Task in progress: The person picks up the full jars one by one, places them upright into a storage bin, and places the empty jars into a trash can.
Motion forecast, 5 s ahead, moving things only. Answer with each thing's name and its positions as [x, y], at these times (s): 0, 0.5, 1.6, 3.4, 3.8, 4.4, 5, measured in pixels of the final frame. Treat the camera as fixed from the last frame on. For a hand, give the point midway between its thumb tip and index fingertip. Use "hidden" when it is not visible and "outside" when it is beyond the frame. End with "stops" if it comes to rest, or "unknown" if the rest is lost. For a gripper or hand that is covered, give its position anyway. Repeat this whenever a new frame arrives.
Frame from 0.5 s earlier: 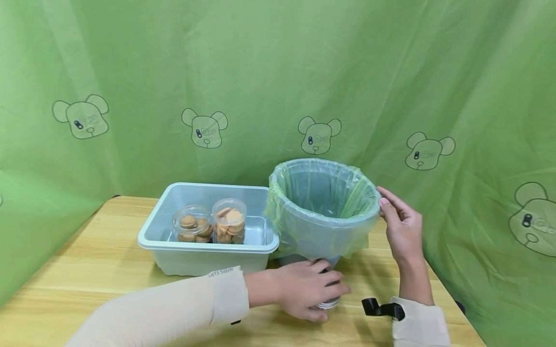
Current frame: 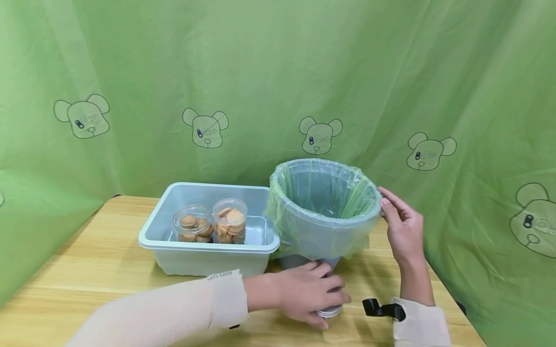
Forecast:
empty clear jar with silver lid: [328, 306] [327, 309] [338, 313] [380, 250] [383, 222] [354, 184] [332, 192]
left hand: [352, 312] [351, 319] [361, 322] [417, 248] [419, 221] [385, 179] [358, 188]

